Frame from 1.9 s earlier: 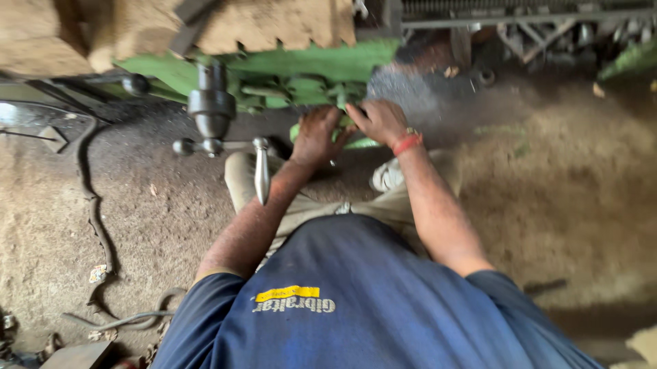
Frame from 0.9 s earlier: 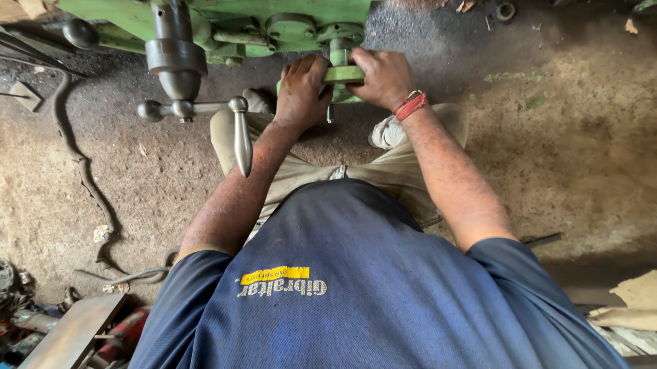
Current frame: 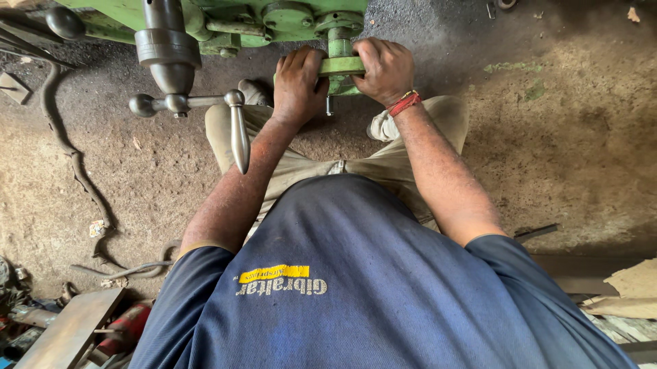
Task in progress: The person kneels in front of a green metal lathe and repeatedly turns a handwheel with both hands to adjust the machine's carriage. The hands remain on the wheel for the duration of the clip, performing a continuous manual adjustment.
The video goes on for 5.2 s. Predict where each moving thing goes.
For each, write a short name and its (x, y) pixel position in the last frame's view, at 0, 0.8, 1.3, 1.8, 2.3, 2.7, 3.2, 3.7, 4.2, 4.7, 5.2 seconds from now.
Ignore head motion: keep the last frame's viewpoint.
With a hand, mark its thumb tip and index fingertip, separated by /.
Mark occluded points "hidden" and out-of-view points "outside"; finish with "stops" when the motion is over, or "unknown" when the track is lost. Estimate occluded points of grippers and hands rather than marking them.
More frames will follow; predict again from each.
green metal handwheel: (340, 74) (340, 73) (341, 75) (339, 74) (340, 73) (347, 73) (353, 65) (357, 65) (355, 66) (346, 69) (343, 71)
left hand: (323, 80)/(318, 59) (320, 80)/(318, 58) (319, 79)/(315, 57) (320, 79)/(315, 56) (314, 80)/(311, 58) (318, 77)/(311, 64) (321, 73)/(316, 49) (322, 71)/(316, 43) (321, 72)/(315, 45) (316, 74)/(310, 54) (311, 74)/(304, 56)
right hand: (348, 64)/(358, 53) (362, 62)/(369, 51) (368, 57)/(377, 52) (382, 60)/(387, 50) (384, 63)/(386, 51) (387, 62)/(392, 48) (391, 56)/(398, 42) (393, 51)/(401, 37) (390, 52)/(399, 40) (382, 52)/(395, 45) (378, 52)/(391, 50)

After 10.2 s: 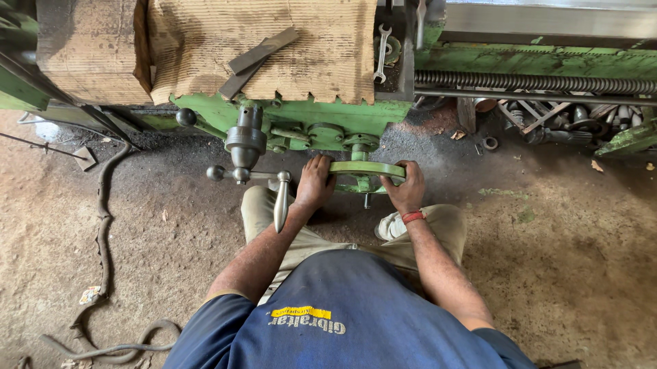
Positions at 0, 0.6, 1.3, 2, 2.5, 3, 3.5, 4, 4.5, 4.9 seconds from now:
right hand: (381, 175)/(397, 166) (383, 172)/(400, 164) (380, 172)/(399, 165) (379, 172)/(398, 164) (379, 172)/(398, 164) (381, 174)/(399, 164) (382, 176)/(399, 162) (386, 177)/(401, 160) (393, 170)/(402, 160) (394, 169)/(402, 160)

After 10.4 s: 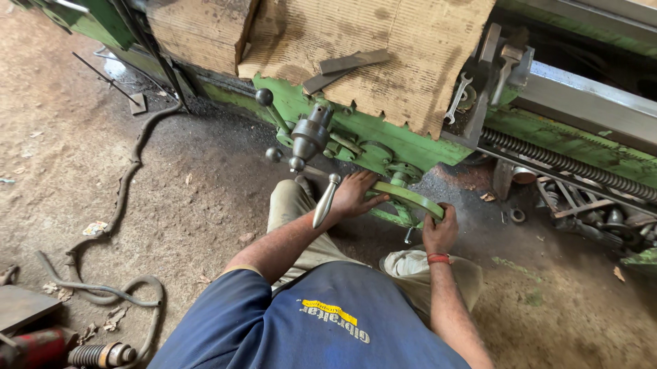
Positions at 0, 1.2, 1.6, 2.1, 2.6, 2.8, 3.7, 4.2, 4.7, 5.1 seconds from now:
left hand: (386, 199)/(377, 176) (382, 192)/(375, 174) (375, 194)/(367, 179) (369, 195)/(361, 181) (366, 195)/(360, 183) (366, 195)/(359, 183) (368, 193)/(362, 182) (368, 192)/(361, 182) (387, 201)/(381, 184) (384, 202)/(376, 186)

